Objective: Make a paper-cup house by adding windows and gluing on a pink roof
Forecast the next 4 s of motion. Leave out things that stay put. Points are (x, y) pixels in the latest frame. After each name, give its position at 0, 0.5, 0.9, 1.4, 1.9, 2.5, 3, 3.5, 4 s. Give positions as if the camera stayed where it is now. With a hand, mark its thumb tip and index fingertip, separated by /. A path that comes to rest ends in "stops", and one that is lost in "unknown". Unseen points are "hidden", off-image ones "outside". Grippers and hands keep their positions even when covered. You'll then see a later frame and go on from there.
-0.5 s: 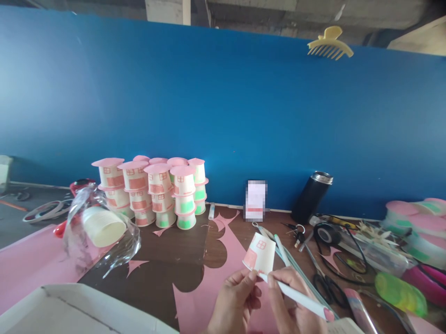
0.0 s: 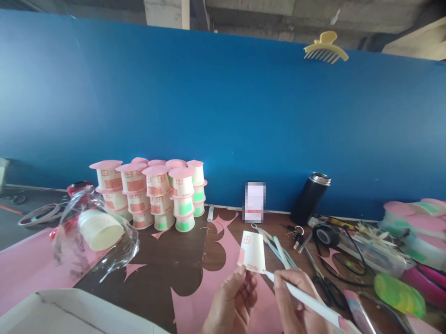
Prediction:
white marker with pink end: (307, 299) (302, 300) (299, 299) (305, 300) (304, 296) (309, 300) (287, 269) (280, 270) (291, 276)
left hand: (244, 267)/(244, 269) (247, 268)/(247, 271) (250, 270)/(253, 277) (245, 268)/(245, 271) (246, 269)/(246, 272) (245, 269)/(245, 272) (243, 270)/(242, 266) stops
right hand: (278, 280)/(276, 280) (274, 280)/(270, 284) (272, 280)/(271, 286) (278, 279)/(276, 284) (277, 278)/(275, 283) (280, 278)/(278, 279) (287, 273)/(282, 245) (290, 275)/(277, 249) (288, 270)/(279, 248)

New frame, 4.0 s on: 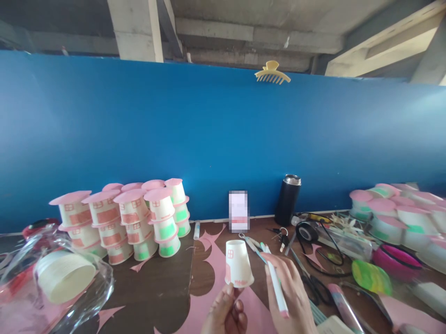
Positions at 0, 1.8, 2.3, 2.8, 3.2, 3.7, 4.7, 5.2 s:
white paper cup with pink drawn windows: (238, 263) (224, 268) (225, 267) (225, 266) (222, 264) (197, 247) (181, 283) hidden
white marker with pink end: (276, 283) hidden hidden (267, 300) (268, 286) (252, 327) (252, 305) (248, 305)
pink paper sheet with circular cutouts: (209, 298) (209, 298) (209, 298) (209, 298) (209, 298) (220, 315) (218, 303) (221, 302)
left hand: (234, 287)/(231, 285) (232, 281)/(230, 294) (230, 278)/(232, 295) (229, 281)/(233, 293) (223, 281)/(230, 283) (203, 265)/(209, 266) (188, 304)/(186, 305) unknown

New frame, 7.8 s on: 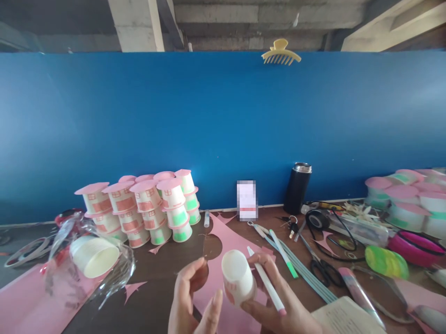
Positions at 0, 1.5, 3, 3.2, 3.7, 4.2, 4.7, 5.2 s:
white paper cup with pink drawn windows: (238, 277) (206, 265) (213, 273) (215, 279) (210, 267) (225, 282) (227, 288) (228, 291)
white marker with pink end: (267, 282) (261, 284) (251, 290) (257, 284) (260, 287) (272, 277) (282, 273) (281, 273)
pink paper sheet with circular cutouts: (227, 255) (237, 274) (235, 272) (236, 272) (237, 273) (244, 275) stops
right hand: (249, 302)/(249, 269) (267, 287)/(248, 273) (250, 324)/(237, 273) (252, 317)/(243, 270) (257, 312)/(245, 272) (260, 268)/(251, 251) (265, 265)/(262, 266) (265, 267)/(263, 270)

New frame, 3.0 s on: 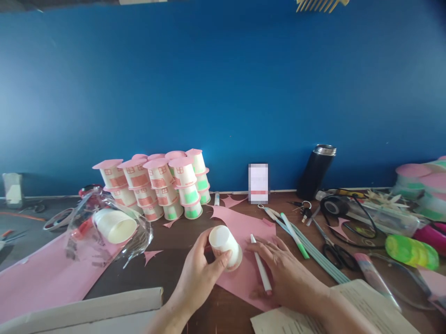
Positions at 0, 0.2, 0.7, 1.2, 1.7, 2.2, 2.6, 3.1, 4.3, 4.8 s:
white paper cup with pink drawn windows: (226, 248) (227, 253) (223, 242) (237, 256) (239, 262) (240, 264) (239, 265) (239, 265) (246, 269) (245, 268)
white marker with pink end: (261, 265) (268, 260) (270, 263) (285, 255) (297, 253) (295, 253) (297, 252) (295, 253) (295, 254) (290, 288)
pink paper sheet with circular cutouts: (246, 249) (248, 248) (248, 250) (255, 251) stops
left hand: (229, 250)/(221, 231) (230, 255)/(223, 236) (225, 245)/(216, 227) (239, 263)/(230, 236) (242, 270)/(236, 242) (243, 274)/(237, 244) (221, 251)/(221, 229) (240, 269)/(239, 240) (225, 268)/(251, 255) (233, 267)/(255, 262)
right hand: (259, 294)/(247, 250) (261, 289)/(254, 248) (266, 285)/(256, 249) (272, 246)/(263, 231) (279, 245)/(275, 245) (279, 246)/(276, 248) (278, 245)/(276, 250) (276, 247)/(275, 252) (276, 247)/(275, 252) (269, 284)/(276, 302)

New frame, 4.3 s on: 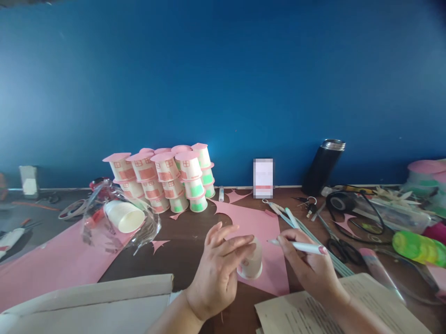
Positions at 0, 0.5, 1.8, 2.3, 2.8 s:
white marker with pink end: (300, 246) (295, 277) (343, 167) (382, 159) (386, 178)
printed white paper sheet: (333, 312) (333, 312) (333, 312) (316, 290) (313, 291)
left hand: (231, 257)/(256, 246) (238, 256)/(259, 252) stops
right hand: (280, 239)/(279, 244) (273, 272)/(280, 289) (318, 161)/(315, 155) (364, 158)/(374, 156) (382, 190)/(398, 180)

